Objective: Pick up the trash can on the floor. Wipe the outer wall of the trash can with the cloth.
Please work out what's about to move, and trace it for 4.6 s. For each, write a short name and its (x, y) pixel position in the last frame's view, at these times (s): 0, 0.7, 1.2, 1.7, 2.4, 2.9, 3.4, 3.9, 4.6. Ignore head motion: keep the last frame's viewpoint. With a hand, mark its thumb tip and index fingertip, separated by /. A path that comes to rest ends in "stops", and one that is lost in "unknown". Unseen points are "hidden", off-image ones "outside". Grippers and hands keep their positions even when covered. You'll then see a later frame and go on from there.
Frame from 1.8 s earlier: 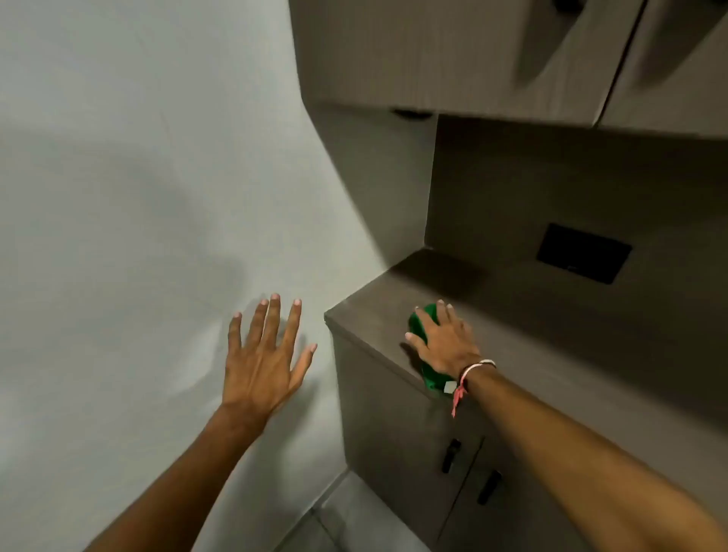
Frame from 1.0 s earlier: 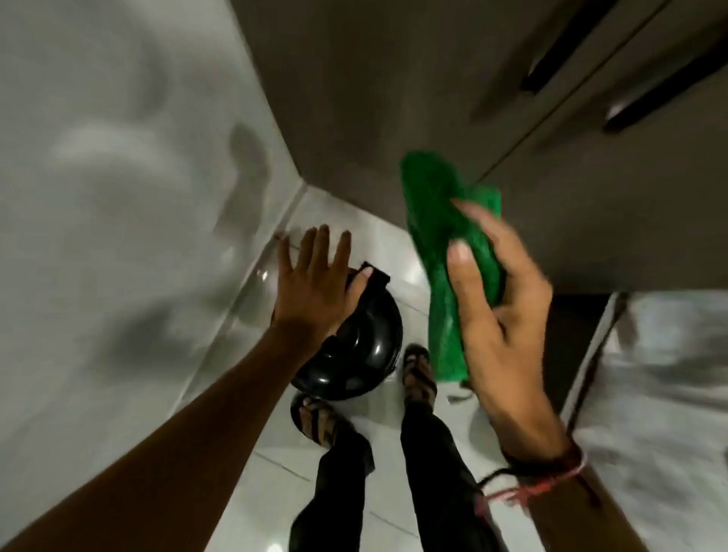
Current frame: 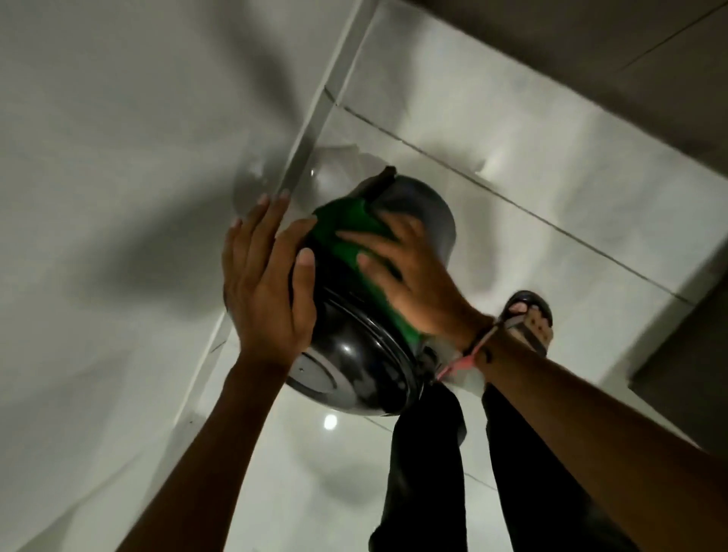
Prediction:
green cloth: (358, 259) (423, 177) (433, 180) (451, 213) (464, 271) (546, 255) (478, 255) (517, 285) (570, 293)
black lidded trash can: (358, 302) (337, 265) (358, 264) (378, 263) (388, 286) (402, 328) (413, 362) (419, 353) (436, 334)
left hand: (297, 249)/(299, 224) (214, 205)/(236, 178) unknown
right hand: (362, 256)/(344, 238) (422, 176)/(418, 157) (419, 179)/(421, 158) (449, 190)/(439, 199) (471, 228)/(452, 242) (565, 216)/(541, 228) (479, 258)/(482, 241) (523, 298)/(519, 281) (578, 300)/(577, 281)

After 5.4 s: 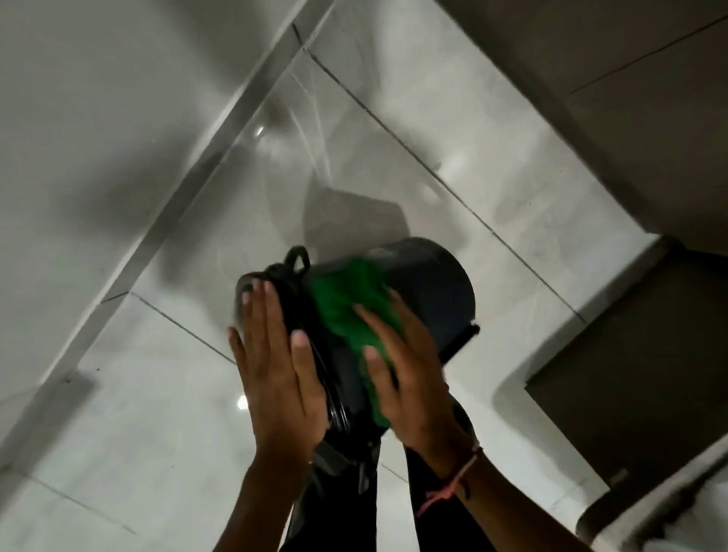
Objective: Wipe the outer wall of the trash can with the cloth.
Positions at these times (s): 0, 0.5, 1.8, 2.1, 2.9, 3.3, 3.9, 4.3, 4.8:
green cloth: (358, 319) (345, 309) (342, 314) (446, 273) (388, 280) (455, 260) (455, 235) (534, 222) outside
black lidded trash can: (355, 336) (357, 342) (359, 336) (353, 344) (371, 320) (369, 339) (377, 339) (370, 306) (357, 178)
left hand: (288, 331)/(263, 286) (291, 352)/(261, 305) (298, 351)/(263, 302) (316, 338)/(287, 287) (312, 306)/(310, 268) (347, 304)/(340, 273) (383, 293)/(364, 278) (385, 223)/(349, 268) outside/(345, 23)
right hand: (366, 340)/(357, 303) (339, 323)/(336, 293) (338, 338)/(332, 294) (442, 276)/(448, 251) (383, 326)/(383, 282) (454, 275)/(452, 252) (451, 240)/(455, 231) (569, 211)/(547, 204) outside

